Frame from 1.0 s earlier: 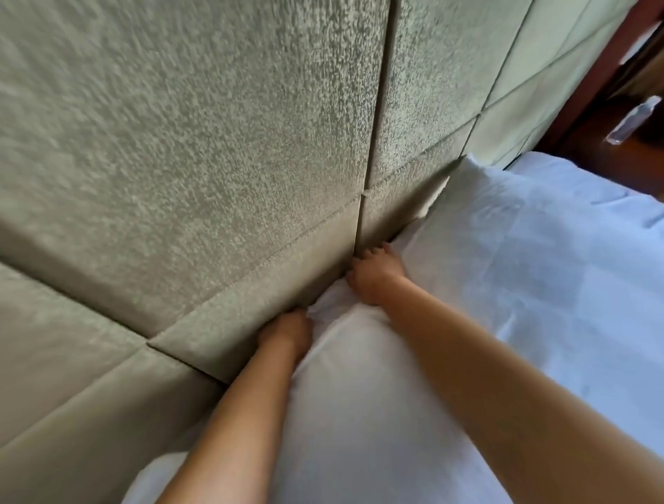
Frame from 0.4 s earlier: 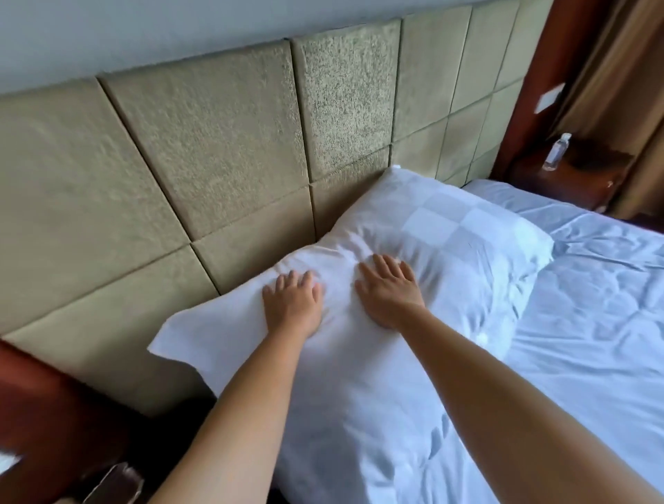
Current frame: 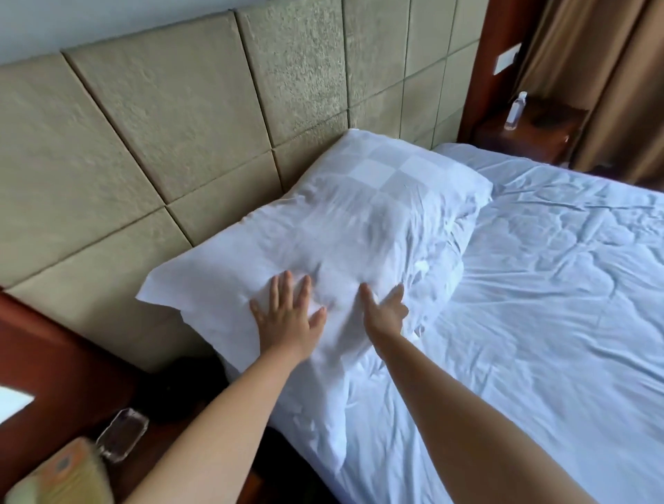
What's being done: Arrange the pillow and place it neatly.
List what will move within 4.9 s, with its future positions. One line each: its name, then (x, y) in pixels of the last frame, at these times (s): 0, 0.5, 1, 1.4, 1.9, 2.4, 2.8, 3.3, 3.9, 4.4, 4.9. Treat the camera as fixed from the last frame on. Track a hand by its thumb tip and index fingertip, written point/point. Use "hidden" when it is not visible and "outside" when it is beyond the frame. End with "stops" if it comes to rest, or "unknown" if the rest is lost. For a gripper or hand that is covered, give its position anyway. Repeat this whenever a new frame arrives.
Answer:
white checkered pillow: (327, 249) (305, 234) (297, 254) (296, 260) (296, 260) (294, 254) (314, 257) (327, 257) (339, 253) stops
plain white wrinkled pillow: (431, 286) (431, 286) (431, 286) (377, 329) (376, 337) (393, 301) (393, 301) (393, 301) (393, 301) (398, 303) (417, 301)
left hand: (320, 305)/(304, 273) (275, 310)/(290, 263) (255, 368)/(257, 373) (257, 435)/(263, 422) (277, 411)/(283, 422) (263, 374)/(277, 394) (282, 425)/(260, 428) (296, 435)/(266, 450) (366, 390)/(357, 380) (347, 387)/(327, 397) (360, 384)/(349, 385)
right hand: (360, 284)/(396, 285) (310, 303)/(316, 309) (316, 392)/(312, 387) (306, 424)/(316, 407) (301, 426)/(301, 443) (324, 352)/(308, 372) (317, 396)/(326, 395) (359, 345)/(361, 348) (400, 346)/(401, 355) (395, 329)/(397, 347) (408, 313)/(397, 328)

